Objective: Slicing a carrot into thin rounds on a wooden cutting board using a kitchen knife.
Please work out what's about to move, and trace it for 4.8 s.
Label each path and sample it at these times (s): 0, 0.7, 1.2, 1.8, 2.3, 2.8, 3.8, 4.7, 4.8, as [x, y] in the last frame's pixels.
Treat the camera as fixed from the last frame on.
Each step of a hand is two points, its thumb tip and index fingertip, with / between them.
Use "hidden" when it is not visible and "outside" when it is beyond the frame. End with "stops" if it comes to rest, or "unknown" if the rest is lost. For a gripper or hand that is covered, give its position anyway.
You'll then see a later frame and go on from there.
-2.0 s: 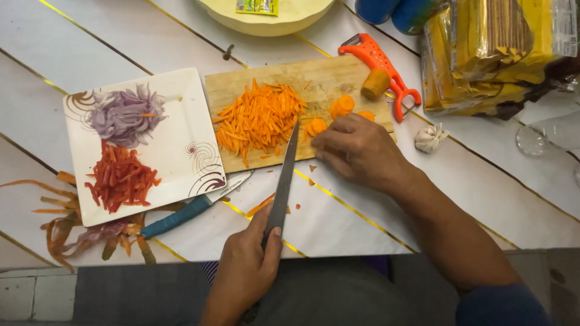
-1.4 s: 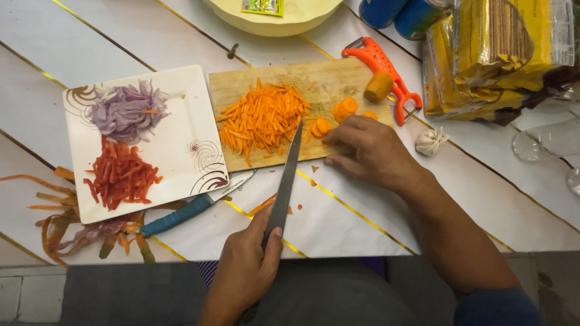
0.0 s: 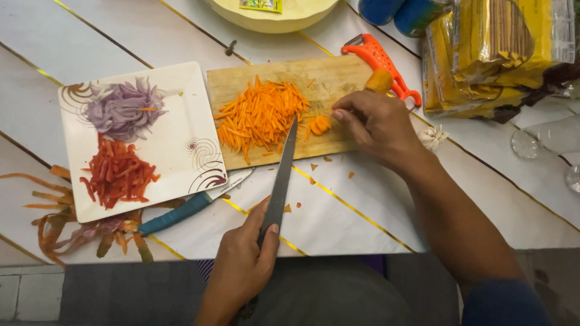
large kitchen knife: [282, 182] [286, 177] [293, 182] [296, 176] [294, 170] [295, 165] [311, 146] [313, 139] [314, 139]
left hand: [273, 229]/[275, 197] [277, 224]/[276, 199] [285, 226]/[281, 203] [288, 222]/[285, 203] [286, 220]/[283, 190] [290, 217]/[287, 189] [297, 213]/[295, 165] [300, 202]/[300, 157] [300, 204]/[299, 158]
right hand: [337, 113]/[336, 113] [333, 139]/[337, 129] [317, 133]/[323, 126] [320, 133]/[317, 123] [321, 133]/[322, 123] [317, 130]/[318, 128] stops

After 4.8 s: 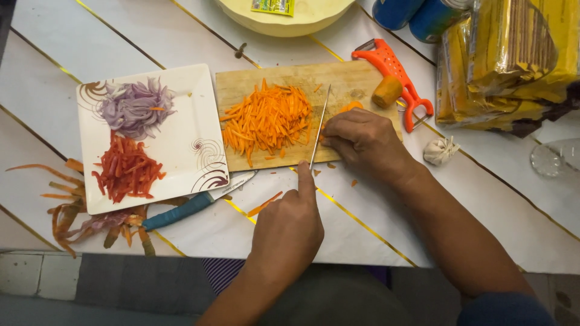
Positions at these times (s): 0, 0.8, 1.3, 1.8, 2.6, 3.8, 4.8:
large kitchen knife: [316, 145] [302, 146] [315, 148] [307, 148] [313, 148] [317, 145] [320, 144]
left hand: [299, 209]/[301, 163] [293, 202]/[289, 165] [303, 206]/[302, 165] [295, 202]/[293, 165] [299, 199]/[300, 165] [302, 199]/[304, 166] [304, 199]/[305, 165]

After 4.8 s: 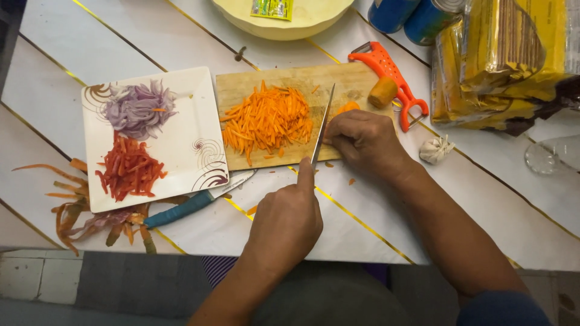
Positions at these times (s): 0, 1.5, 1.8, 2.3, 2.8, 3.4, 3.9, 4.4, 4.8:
large kitchen knife: [318, 143] [313, 154] [315, 149] [315, 158] [318, 148] [315, 151] [317, 150] [316, 152] [307, 146]
left hand: [303, 197]/[304, 163] [297, 198]/[298, 170] [301, 196]/[301, 166] [299, 209]/[298, 174] [302, 199]/[303, 165] [301, 197]/[302, 166] [301, 201]/[302, 172] [302, 201]/[303, 175] [296, 199]/[295, 170]

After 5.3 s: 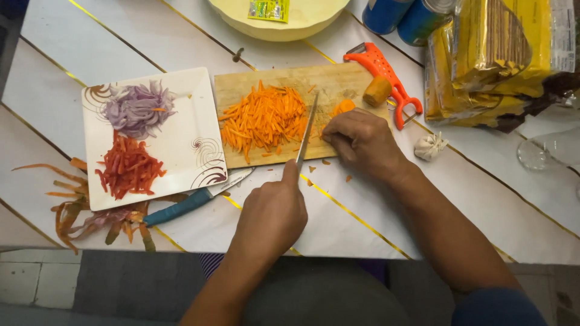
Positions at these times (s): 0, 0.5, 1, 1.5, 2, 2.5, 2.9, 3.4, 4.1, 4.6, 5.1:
large kitchen knife: [303, 148] [308, 148] [314, 148] [317, 147] [314, 150] [307, 147] [316, 151] [305, 148] [315, 153] [315, 150] [315, 160]
left hand: [289, 192]/[290, 167] [294, 196]/[296, 172] [301, 189]/[302, 171] [302, 192]/[304, 178] [300, 193]/[305, 181] [291, 193]/[294, 176] [301, 194]/[302, 178] [293, 193]/[295, 178] [302, 197]/[304, 178] [301, 199]/[303, 176] [302, 206]/[303, 184]

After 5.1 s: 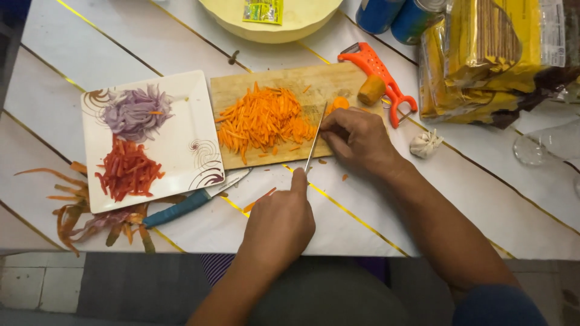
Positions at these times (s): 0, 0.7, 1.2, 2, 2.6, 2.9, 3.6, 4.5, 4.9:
large kitchen knife: [310, 158] [294, 148] [291, 144] [288, 157] [285, 155] [273, 147] [271, 148] [267, 153] [266, 153]
left hand: [298, 203]/[298, 182] [283, 196]/[282, 160] [272, 198]/[279, 158] [269, 197]/[279, 163] [269, 199]/[276, 164] [266, 194]/[264, 160] [264, 199]/[268, 174] [258, 203]/[261, 175] [257, 202]/[261, 177]
right hand: [327, 132]/[323, 129] [320, 130]/[314, 124] [327, 124]/[320, 125] [297, 135]/[287, 137] [332, 117]/[310, 100] [375, 87]/[370, 68] [343, 120]/[331, 108] [348, 101]/[339, 93] [340, 116]/[326, 109]

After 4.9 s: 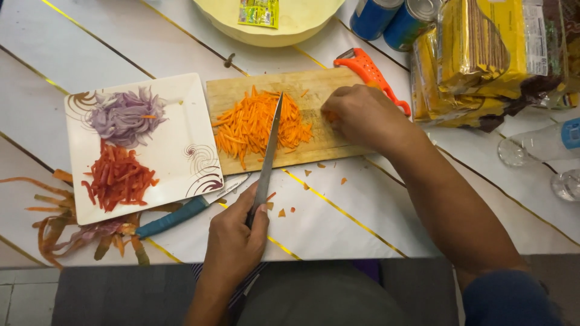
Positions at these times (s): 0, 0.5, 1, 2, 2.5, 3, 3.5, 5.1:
large kitchen knife: [268, 158] [267, 157] [286, 169] [292, 162] [255, 154] [271, 154] [257, 167] [213, 181]
stack of carrot rounds: [332, 116] [322, 127] [323, 130] stops
left hand: [261, 209]/[264, 183] [259, 208]/[260, 183] [274, 218]/[274, 187] [285, 205]/[281, 177] [259, 191]/[249, 158] [263, 200]/[258, 168] [252, 211]/[265, 197] [217, 237]/[211, 210]
right hand: [340, 121]/[325, 114] [328, 131]/[318, 130] [319, 143]/[313, 124] [318, 141]/[313, 128] [312, 145]/[307, 121] [307, 145]/[301, 133] [279, 161]/[262, 143] unknown

